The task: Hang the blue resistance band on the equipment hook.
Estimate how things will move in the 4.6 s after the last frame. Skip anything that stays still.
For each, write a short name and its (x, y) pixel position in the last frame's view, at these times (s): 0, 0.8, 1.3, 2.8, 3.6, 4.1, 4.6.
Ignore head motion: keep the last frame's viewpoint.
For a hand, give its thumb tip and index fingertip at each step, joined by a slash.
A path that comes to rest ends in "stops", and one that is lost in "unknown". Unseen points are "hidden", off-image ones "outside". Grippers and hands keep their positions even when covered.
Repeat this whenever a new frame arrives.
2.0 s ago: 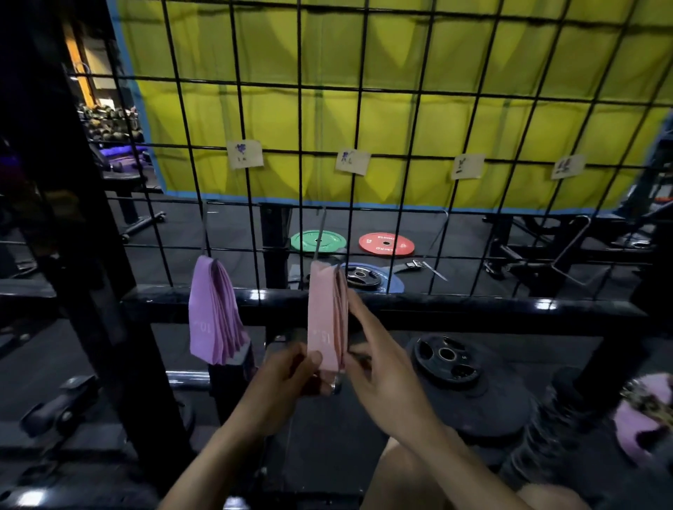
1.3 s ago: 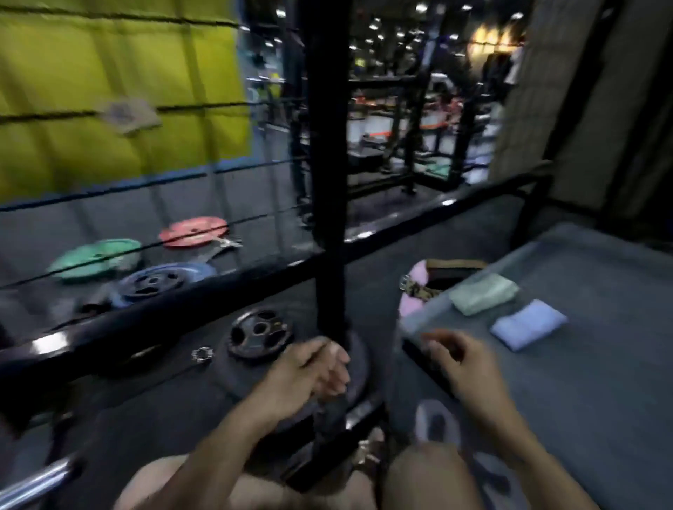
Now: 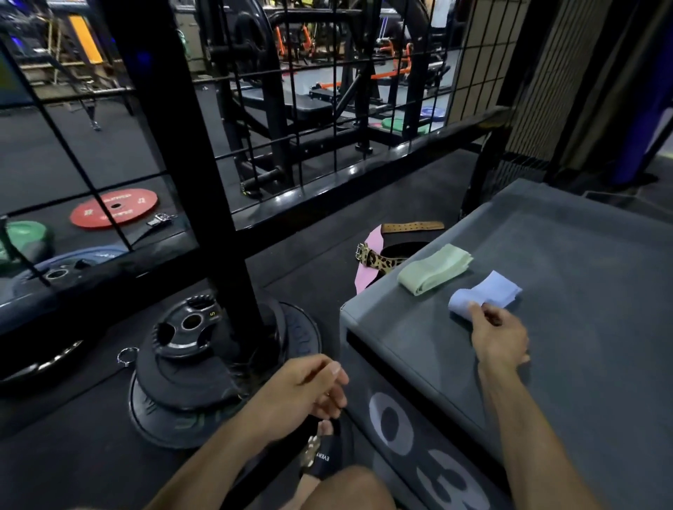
left hand: (336, 364)/(343, 387) outside/(15, 471) outside outside outside unknown
right hand: (477, 303)/(478, 309) outside outside outside outside outside unknown

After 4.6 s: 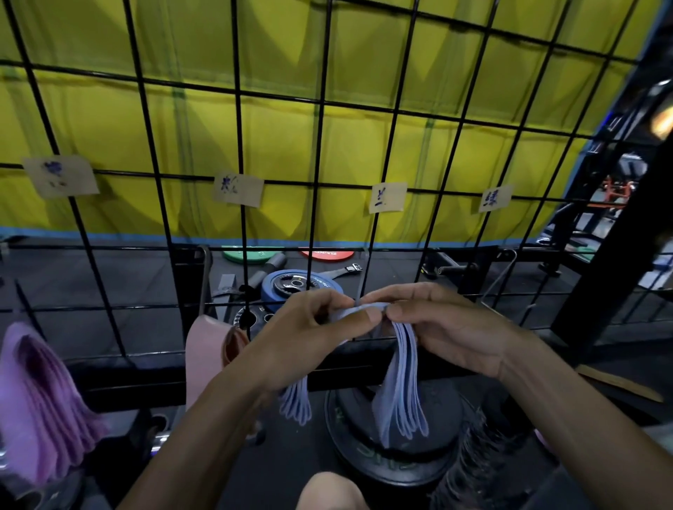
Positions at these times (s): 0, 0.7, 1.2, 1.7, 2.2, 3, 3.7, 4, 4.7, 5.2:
blue resistance band bundle: (381, 358) (359, 364) (366, 382) (360, 364) (358, 377) (370, 374) (368, 381) (362, 383) (354, 383) (360, 367)
left hand: (377, 310)/(362, 318) (351, 298)/(335, 336) (350, 330)/(369, 339) (357, 285)/(345, 332) (339, 313)/(360, 324) (348, 311)/(363, 339) (355, 303)/(365, 314) (375, 313)/(369, 312) (370, 321)/(363, 300) (361, 338)/(343, 300)
right hand: (385, 317)/(361, 309) (372, 338)/(364, 295) (387, 319)/(359, 315) (382, 324)/(360, 330) (376, 316)/(354, 312) (378, 325)/(353, 319) (381, 333)/(370, 332) (374, 343)/(357, 315) (372, 351)/(357, 305) (389, 371)/(380, 324)

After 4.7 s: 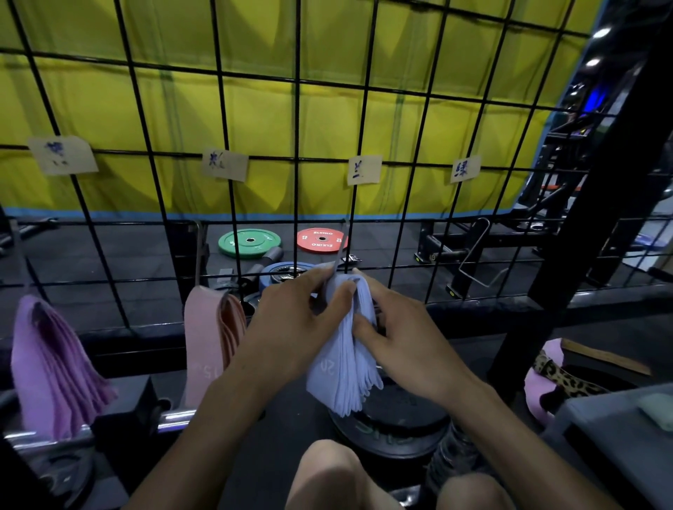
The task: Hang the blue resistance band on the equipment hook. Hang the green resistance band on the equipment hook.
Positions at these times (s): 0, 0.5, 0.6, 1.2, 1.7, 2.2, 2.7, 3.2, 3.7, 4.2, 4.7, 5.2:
blue resistance band bundle: (343, 347) (347, 330) (347, 333) (329, 327) stops
green resistance band bundle: (657, 410) (657, 410) (657, 410) (657, 410) (657, 410) (671, 415) outside (654, 409) (546, 446) (477, 398) (463, 397) (487, 298)
left hand: (351, 281)/(347, 266) (342, 294)/(327, 265) (340, 301)/(331, 278) (613, 403)/(607, 413) (643, 432)/(646, 444) (614, 424)/(616, 436) (601, 422)/(604, 435) (588, 403)/(591, 416) (573, 356)/(603, 398) (488, 361)/(476, 389) (505, 351)/(497, 383) (497, 259)/(476, 237)
right hand: (355, 311)/(341, 271) (371, 328)/(362, 288) (375, 334)/(372, 282) (640, 425)/(631, 418) (659, 422)/outside (669, 417)/outside outside outside (589, 395)/(594, 401) (507, 357)/(506, 371) (533, 373)/(521, 386) (531, 254)/(530, 265)

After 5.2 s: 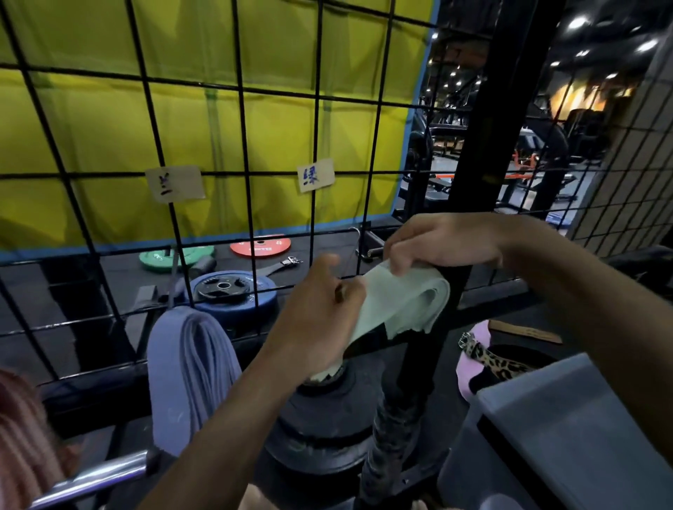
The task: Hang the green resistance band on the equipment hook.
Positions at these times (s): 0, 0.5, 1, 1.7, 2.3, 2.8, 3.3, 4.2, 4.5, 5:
green resistance band bundle: (391, 303) (377, 297) (370, 314) (381, 331) (360, 333) (354, 338) (360, 339) (357, 351) (349, 346) (357, 353)
left hand: (360, 276)/(347, 249) (355, 267)/(356, 296) (342, 273)/(343, 301) (371, 255)/(357, 308) (375, 271)/(360, 299) (374, 278)/(361, 290) (356, 280)/(363, 290) (375, 263)/(363, 297) (370, 270)/(351, 306) (341, 283)/(350, 314)
right hand: (391, 269)/(396, 278) (374, 259)/(375, 273) (375, 272)/(371, 292) (362, 284)/(363, 306) (376, 286)/(356, 278) (373, 293)/(360, 281) (377, 308)/(363, 271) (371, 299)/(358, 278) (366, 306)/(352, 290) (376, 298)/(356, 299)

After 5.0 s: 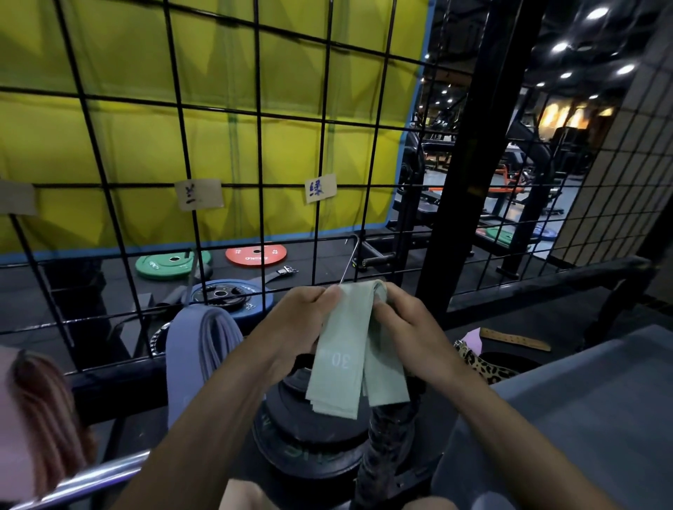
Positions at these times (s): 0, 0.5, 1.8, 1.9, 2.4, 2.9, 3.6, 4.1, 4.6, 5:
blue resistance band bundle: (201, 358) (201, 358) (201, 358) (201, 358) (201, 358) (201, 358) (201, 358) (203, 379) (198, 368) (198, 368)
green resistance band bundle: (355, 347) (353, 343) (343, 342) (344, 341) (346, 342) (349, 340) (341, 338) stops
left hand: (341, 285)/(349, 313) (334, 295)/(349, 308) (327, 294)/(327, 314) (326, 298)/(327, 310) (328, 317)/(336, 314) (326, 333)/(337, 319) (163, 408)/(166, 384) (176, 409)/(168, 369) (176, 428)/(173, 407) outside
right hand: (372, 298)/(355, 299) (361, 298)/(345, 297) (359, 338)/(354, 318) (363, 336)/(356, 313) (362, 360)/(359, 364) (352, 358)/(364, 377) (257, 393)/(277, 414) (229, 392)/(232, 411) (204, 421)/(196, 441) (50, 461)/(30, 482)

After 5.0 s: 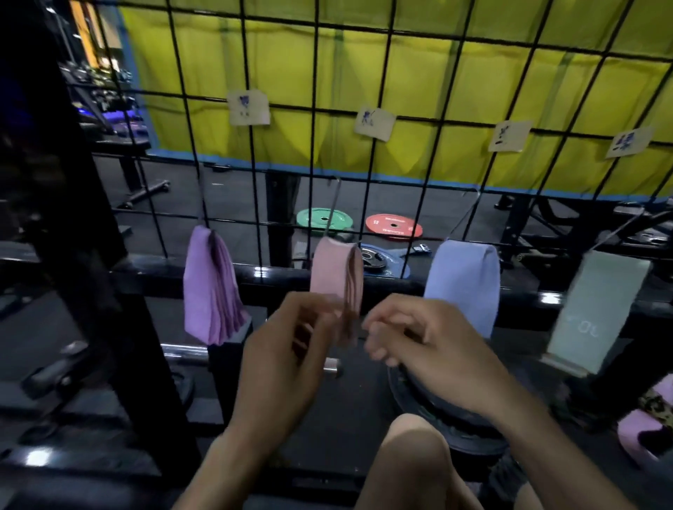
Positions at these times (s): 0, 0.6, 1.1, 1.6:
left hand: (334, 317)/(338, 318) (230, 306)/(239, 318) (466, 353)/(475, 372) (576, 361)/(575, 380)
right hand: (377, 324)/(368, 333) (321, 321)/(306, 308) (487, 334)/(476, 358) (592, 339)/(559, 357)

